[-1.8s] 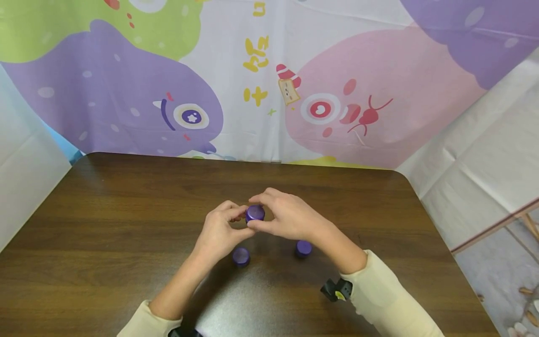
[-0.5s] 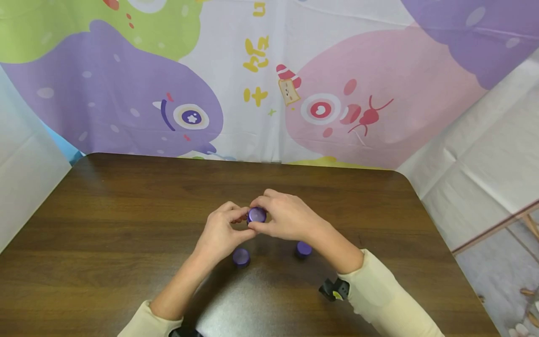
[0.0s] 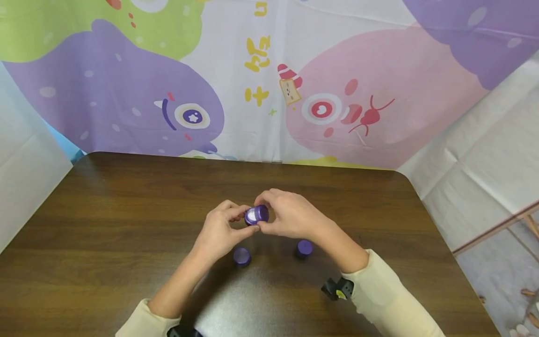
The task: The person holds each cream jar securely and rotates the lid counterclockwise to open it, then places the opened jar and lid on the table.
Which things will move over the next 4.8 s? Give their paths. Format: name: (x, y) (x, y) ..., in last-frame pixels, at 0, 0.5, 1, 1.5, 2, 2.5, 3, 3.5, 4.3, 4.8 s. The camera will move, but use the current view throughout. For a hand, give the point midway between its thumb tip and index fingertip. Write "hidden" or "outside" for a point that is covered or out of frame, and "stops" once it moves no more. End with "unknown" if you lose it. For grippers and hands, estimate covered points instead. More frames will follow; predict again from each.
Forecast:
small purple cream jar: (251, 217) (248, 219) (243, 220) (243, 222) stops
purple jar lid with white liner: (262, 213) (265, 217) (266, 217) (262, 222) (261, 225) (260, 227) (260, 226) (260, 227) (261, 228) hidden
left hand: (253, 218) (249, 220) (244, 220) (244, 225) (243, 225) (241, 227) (242, 227) (243, 225) (265, 208) (282, 209)
right hand: (256, 214) (261, 216) (263, 216) (261, 220) (259, 222) (259, 224) (260, 224) (261, 224) (279, 208) (290, 209)

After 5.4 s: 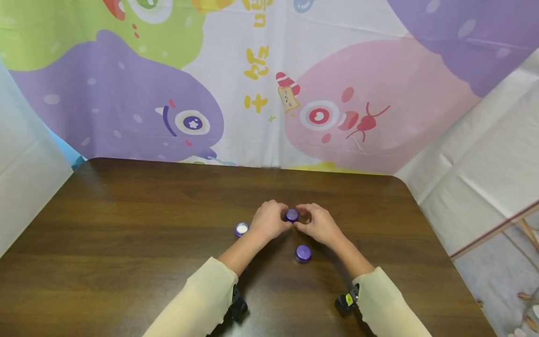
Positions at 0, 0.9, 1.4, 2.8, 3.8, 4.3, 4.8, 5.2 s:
small purple cream jar with lid: (291, 216) (292, 216) (291, 218) (277, 214) (275, 217) stops
left hand: (286, 216) (285, 219) (286, 221) (276, 217) (273, 220) stops
right hand: (292, 214) (290, 214) (289, 215) (278, 208) (274, 214) stops

